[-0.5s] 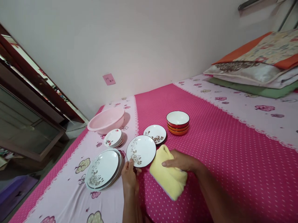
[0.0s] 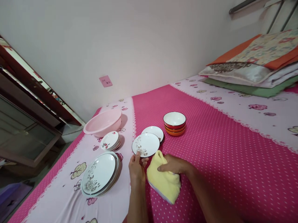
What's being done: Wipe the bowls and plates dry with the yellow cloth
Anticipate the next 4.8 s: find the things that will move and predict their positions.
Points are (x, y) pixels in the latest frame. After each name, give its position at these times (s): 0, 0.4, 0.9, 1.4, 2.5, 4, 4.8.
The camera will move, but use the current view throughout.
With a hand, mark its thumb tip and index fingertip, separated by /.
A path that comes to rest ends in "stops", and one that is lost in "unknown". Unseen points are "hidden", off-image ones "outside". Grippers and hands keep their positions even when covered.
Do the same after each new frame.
yellow cloth: (163, 178) (164, 178) (164, 178) (162, 178) (161, 178) (158, 174) (163, 179)
white floral plate with dark rim: (146, 145) (150, 139) (152, 134) stops
white floral plate with dark rim: (99, 173) (99, 173) (99, 173) (99, 173) (97, 175) (135, 155) (135, 156)
left hand: (141, 150)/(139, 154) (145, 144)/(144, 148) (146, 144)/(148, 145) (142, 156)/(142, 160) (89, 181)/(81, 197) (129, 162)/(126, 152) (125, 160)/(125, 152)
right hand: (159, 171)/(158, 169) (158, 170)/(157, 168) (158, 170)/(156, 167) (156, 171)/(157, 168) (154, 173)/(154, 168) (153, 161)/(153, 159) (158, 167)/(161, 166)

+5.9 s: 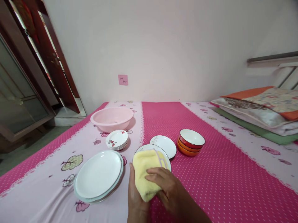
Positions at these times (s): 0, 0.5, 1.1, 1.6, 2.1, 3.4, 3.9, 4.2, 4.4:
yellow cloth: (148, 172) (164, 165) (165, 158) (154, 169) (170, 169) (180, 168) (194, 184) (194, 183) (182, 182)
white floral plate with dark rim: (153, 162) (153, 169) (159, 173) (164, 166) (152, 167) (171, 187) (177, 198) (169, 186) (157, 175)
left hand: (137, 162)/(149, 155) (135, 164)/(149, 154) (141, 163)/(152, 154) (140, 164)/(152, 157) (136, 164)/(147, 155) (161, 166)/(168, 163) (165, 173)/(170, 172) (151, 166)/(156, 162) (140, 165)/(144, 156)
right hand: (156, 186)/(145, 180) (171, 182)/(160, 176) (166, 178)/(158, 161) (158, 189)/(146, 173) (174, 182)/(162, 178) (184, 166)/(176, 155) (178, 180)/(174, 164) (180, 168)/(173, 157) (173, 162)/(167, 155)

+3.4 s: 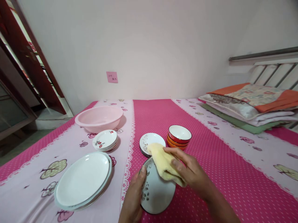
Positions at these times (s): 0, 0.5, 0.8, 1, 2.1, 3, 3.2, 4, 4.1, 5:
yellow cloth: (166, 165) (178, 179) (178, 179) (167, 179) (162, 181) (167, 181) (157, 183) (175, 161) (173, 159) (149, 185)
white floral plate with dark rim: (157, 185) (163, 195) (155, 184) (144, 175) (140, 177) (145, 180) (139, 170) (145, 174) (145, 173) (149, 172)
left hand: (148, 165)/(156, 161) (151, 172)/(157, 170) (138, 166)/(144, 161) (127, 165)/(132, 156) (124, 163)/(124, 160) (128, 163)/(127, 159) (120, 168)/(118, 163) (126, 163)/(132, 158) (127, 163)/(133, 157) (131, 164)/(138, 160)
right hand: (169, 163)/(163, 152) (164, 177)/(160, 162) (165, 165)/(159, 155) (158, 160)/(154, 153) (153, 164)/(150, 159) (156, 167)/(152, 161) (152, 164)/(151, 161) (169, 153)/(170, 150) (165, 157)/(170, 147) (151, 196)/(146, 197)

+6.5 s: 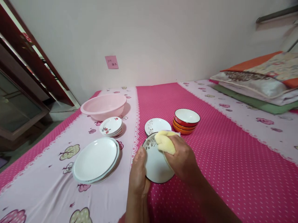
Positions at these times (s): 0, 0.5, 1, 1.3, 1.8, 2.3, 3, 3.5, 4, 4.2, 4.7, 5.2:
yellow cloth: (165, 142) (169, 148) (174, 157) (174, 155) (155, 150) (156, 151) (151, 153) (154, 149) (161, 143) (167, 135) (155, 150) (167, 141)
white floral plate with dark rim: (158, 158) (149, 155) (149, 154) (150, 152) (145, 151) (138, 147) (151, 148) (141, 149) (157, 156) (159, 155) (142, 149) (168, 162)
left hand: (144, 145)/(150, 141) (130, 146)/(135, 141) (129, 146)/(132, 139) (134, 144)/(137, 139) (131, 146)/(139, 135) (128, 151)/(124, 140) (137, 148)/(145, 138) (124, 149)/(135, 138) (143, 147)/(151, 138) (144, 146)/(155, 138) (126, 150)/(139, 141) (153, 149)/(160, 141)

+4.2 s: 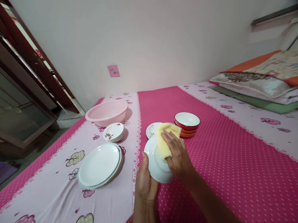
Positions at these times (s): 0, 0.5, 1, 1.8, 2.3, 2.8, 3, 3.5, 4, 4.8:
yellow cloth: (167, 139) (155, 155) (167, 145) (158, 167) (154, 164) (180, 187) stops
white floral plate with dark rim: (160, 159) (144, 154) (170, 166) (143, 152) (143, 152) (136, 150) (160, 147) (163, 140) (164, 133) (160, 132)
left hand: (145, 151)/(155, 143) (128, 155)/(140, 146) (154, 153)/(161, 145) (127, 155)/(135, 144) (127, 155)/(140, 146) (138, 153)/(132, 144) (171, 161)/(170, 146) (162, 157)/(152, 141) (165, 161)/(158, 151) (160, 159)/(154, 152)
right hand: (168, 155)/(161, 135) (148, 174)/(145, 150) (161, 160)/(152, 141) (155, 159)/(156, 148) (151, 175)/(145, 179) (169, 163)/(164, 148) (172, 143)/(167, 143) (173, 142)/(170, 141) (168, 139)/(169, 136) (172, 141)/(173, 134)

